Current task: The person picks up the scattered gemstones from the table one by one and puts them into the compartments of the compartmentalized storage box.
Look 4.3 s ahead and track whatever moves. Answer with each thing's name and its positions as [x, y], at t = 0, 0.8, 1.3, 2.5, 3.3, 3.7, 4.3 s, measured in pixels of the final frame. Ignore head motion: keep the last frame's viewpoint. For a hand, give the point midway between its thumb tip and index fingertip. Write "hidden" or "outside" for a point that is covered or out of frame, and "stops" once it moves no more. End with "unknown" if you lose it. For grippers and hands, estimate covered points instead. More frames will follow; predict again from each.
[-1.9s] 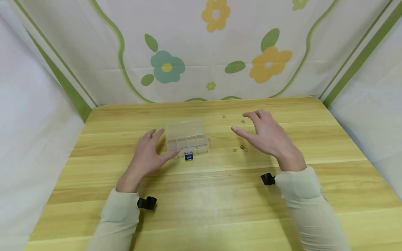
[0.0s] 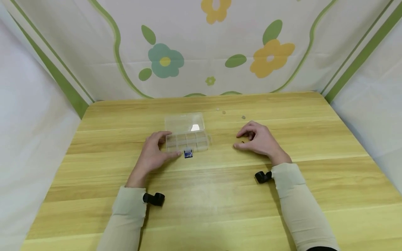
dark brown gemstone: [242, 143] [240, 142] [236, 136] [226, 130] [219, 131] [214, 135] [207, 136]
right hand: [236, 142] [240, 142] [237, 137] [228, 130] [219, 132] [215, 135] [208, 137]

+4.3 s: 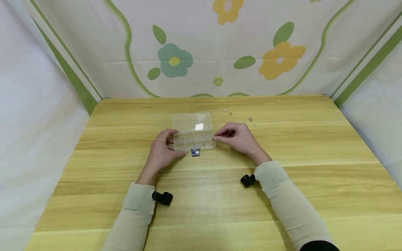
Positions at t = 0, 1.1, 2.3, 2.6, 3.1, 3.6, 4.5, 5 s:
tiny pale gemstone: hidden hidden [252, 147] [252, 147] [252, 147] [251, 147] [251, 145] [247, 140]
right hand: [215, 138] [211, 140] [245, 137] [252, 142] [253, 147] [252, 147] [253, 145] [248, 140]

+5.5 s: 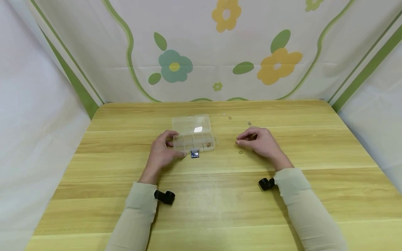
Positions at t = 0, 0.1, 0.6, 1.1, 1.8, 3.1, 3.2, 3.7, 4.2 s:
tiny pale gemstone: [237, 140] [234, 140] [222, 139] [214, 136] [208, 135] hidden hidden hidden hidden
right hand: [238, 140] [235, 140] [224, 139] [216, 136] [209, 135] [216, 137] [218, 137] [229, 139] [238, 141]

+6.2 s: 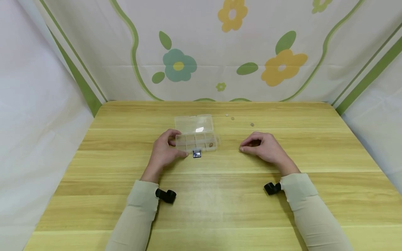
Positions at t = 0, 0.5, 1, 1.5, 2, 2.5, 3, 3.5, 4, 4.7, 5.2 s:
amber gemstone: [240, 148] [233, 145] [224, 142] [213, 142] [206, 143] stops
right hand: [242, 148] [235, 146] [225, 143] [216, 143] [207, 144] [203, 145] [203, 144] [206, 143] [214, 138] [229, 136] [233, 136]

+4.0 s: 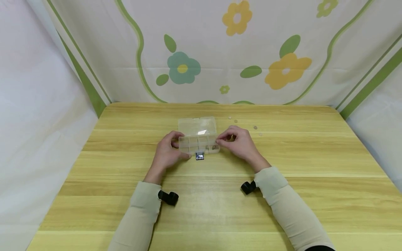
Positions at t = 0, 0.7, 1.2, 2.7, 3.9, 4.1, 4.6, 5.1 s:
clear whitish gemstone: [261, 135] hidden hidden hidden [259, 134] [260, 134] [258, 132] [251, 131]
right hand: [217, 141] [232, 139] [236, 138] [257, 132] [263, 134] [263, 134] [261, 132] [254, 130]

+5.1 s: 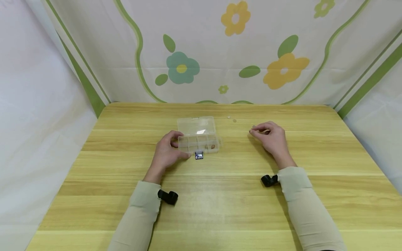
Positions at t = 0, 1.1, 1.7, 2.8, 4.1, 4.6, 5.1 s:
clear whitish gemstone: [250, 130] [234, 138] [226, 138] [209, 136] hidden hidden hidden
right hand: [253, 129] [234, 140] [227, 139] [209, 137] [208, 137] [217, 133] [229, 132]

